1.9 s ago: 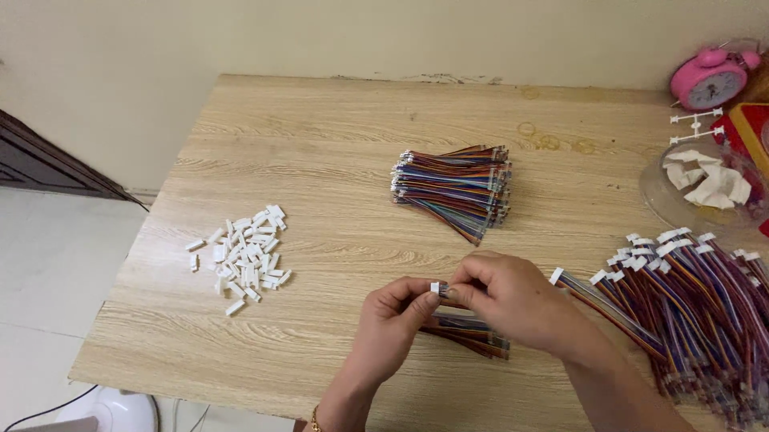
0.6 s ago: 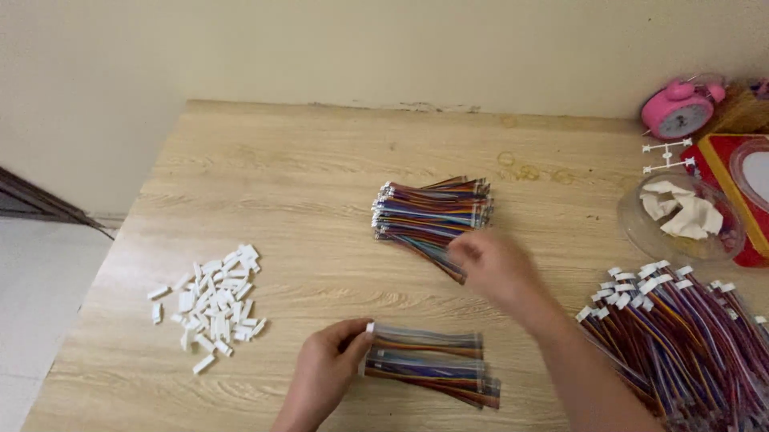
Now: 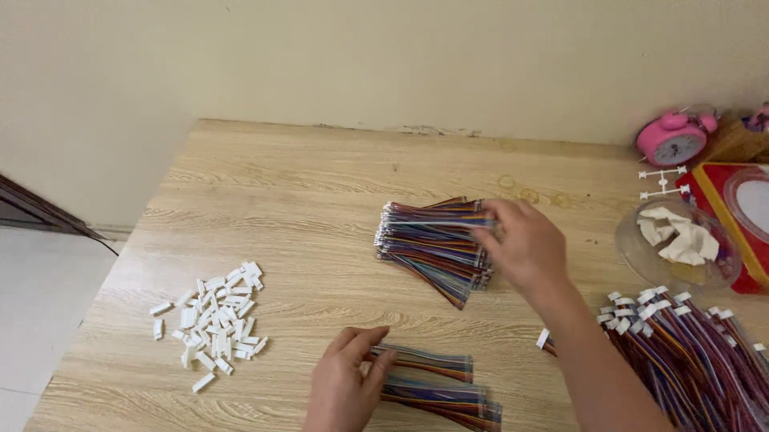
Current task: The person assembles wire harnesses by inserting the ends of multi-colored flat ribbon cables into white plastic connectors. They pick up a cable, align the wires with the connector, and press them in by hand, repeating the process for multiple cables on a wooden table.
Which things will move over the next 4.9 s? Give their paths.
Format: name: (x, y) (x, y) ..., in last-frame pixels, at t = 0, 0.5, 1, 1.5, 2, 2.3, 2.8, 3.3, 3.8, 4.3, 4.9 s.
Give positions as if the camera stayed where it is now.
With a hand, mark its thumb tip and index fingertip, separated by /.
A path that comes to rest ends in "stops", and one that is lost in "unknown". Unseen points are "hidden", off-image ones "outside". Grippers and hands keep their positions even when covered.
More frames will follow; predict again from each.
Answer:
ribbon cable with white connector: (421, 360) outside stops
multi-colored ribbon cable: (442, 220) (424, 301) (565, 294) (385, 326) (393, 320) (390, 322) (381, 341) (413, 318) (412, 324) (418, 323) (417, 317)
left hand: (390, 353)/(384, 326) (470, 319)/(469, 290) (468, 352)/(465, 313) (420, 341)/(424, 327) (434, 345)/(438, 342) (425, 335)/(435, 340) (305, 293)/(314, 288) (451, 353)/(461, 346) (433, 343)/(443, 356) (451, 357)/(459, 362) (451, 353)/(461, 357)
right hand: (474, 235)/(488, 211) (492, 314)/(494, 279) (578, 330)/(618, 301) (466, 344)/(442, 336) (452, 344)/(446, 353) (448, 351)/(442, 360) (438, 374)/(444, 391) (473, 346)/(461, 349) (472, 357)/(469, 366) (478, 351)/(467, 354) (479, 348)/(469, 358)

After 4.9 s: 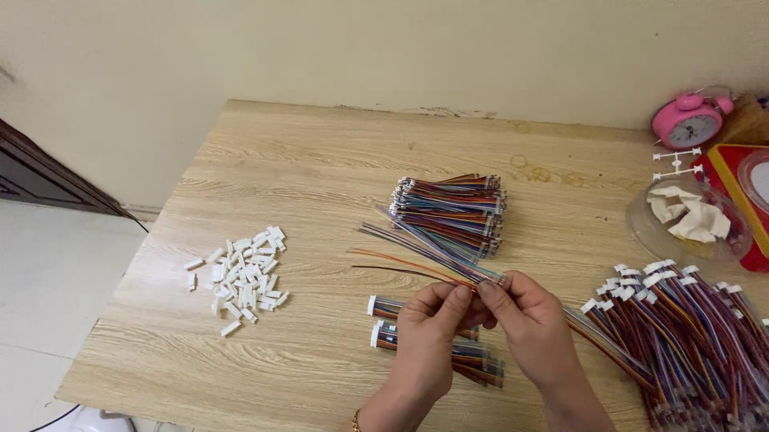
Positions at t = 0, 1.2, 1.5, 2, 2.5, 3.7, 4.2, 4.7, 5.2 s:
multi-colored ribbon cable: (435, 259) (428, 271) (428, 269) (446, 271) (457, 286) (468, 293) (474, 298) (466, 293) (474, 305)
left hand: (465, 288)/(475, 292) (436, 277)/(443, 284) (427, 271)/(433, 282) (391, 256)/(400, 257) (422, 269)/(427, 283) (429, 281)/(435, 280) (433, 288)/(435, 282) (428, 285)/(433, 292) (427, 284)/(432, 289)
right hand: (490, 287)/(481, 298) (485, 294)/(478, 300) (487, 293)/(481, 302) (500, 283)/(495, 291) (439, 284)/(438, 270) (443, 292)/(437, 293) (444, 290)/(445, 293) (447, 294)/(445, 300) (445, 298)/(447, 301)

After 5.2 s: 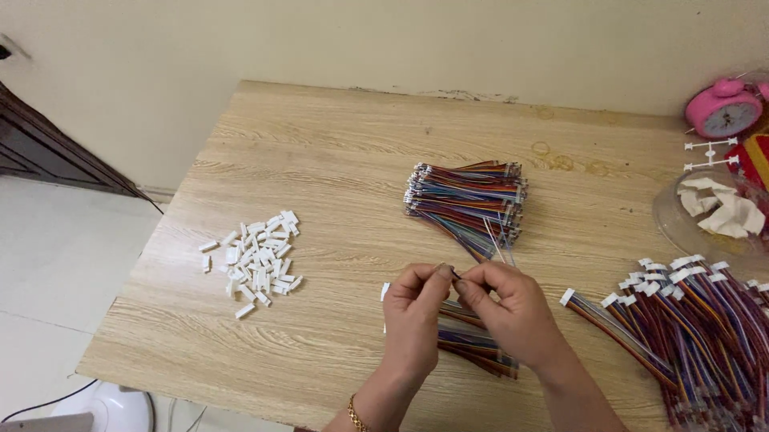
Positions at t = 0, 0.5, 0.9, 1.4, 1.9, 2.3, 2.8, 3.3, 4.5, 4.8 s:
multi-colored ribbon cable: (490, 292) (486, 291) (470, 298) (457, 281) (453, 282) (476, 285) (477, 289) (481, 297) (480, 304) (482, 303)
white plastic connector: (296, 283) (296, 283) (296, 283) (296, 283) (296, 283) (296, 276) (401, 287) (434, 288) stops
left hand: (442, 270)/(447, 275) (436, 272)/(451, 276) (418, 266)/(426, 271) (420, 272)/(429, 278) (419, 275)/(421, 277) (306, 282)/(297, 267) (401, 290)/(404, 285) (430, 288)/(432, 277) (425, 281)/(438, 264) (427, 281)/(439, 265)
right hand: (460, 285)/(462, 288) (461, 290)/(461, 292) (474, 277)/(469, 259) (442, 279)/(434, 268) (441, 284)/(438, 287) (453, 284)/(452, 290) (455, 285)/(451, 290) (457, 294)/(451, 297) (457, 306)/(460, 313) (457, 303)/(462, 311)

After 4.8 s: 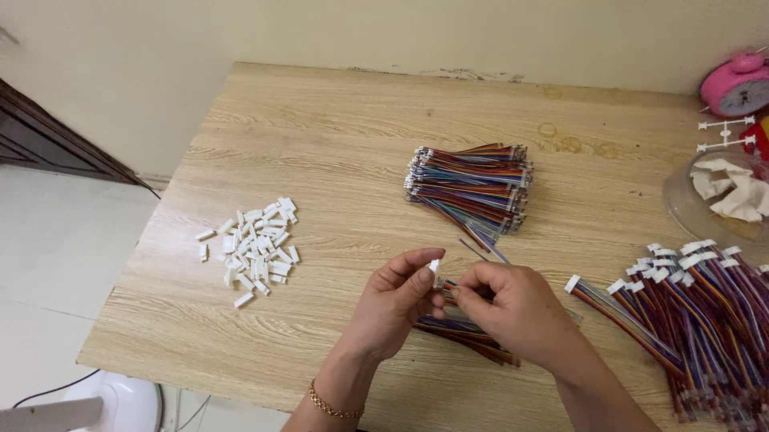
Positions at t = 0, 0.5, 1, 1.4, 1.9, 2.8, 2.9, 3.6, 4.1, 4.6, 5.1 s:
left hand: (428, 270)/(441, 254) (438, 278)/(447, 258) (435, 273)/(445, 256) (437, 276)/(445, 258) (436, 278)/(444, 260) (437, 277)/(444, 258) (437, 277)/(444, 258) (434, 280)/(437, 267) stops

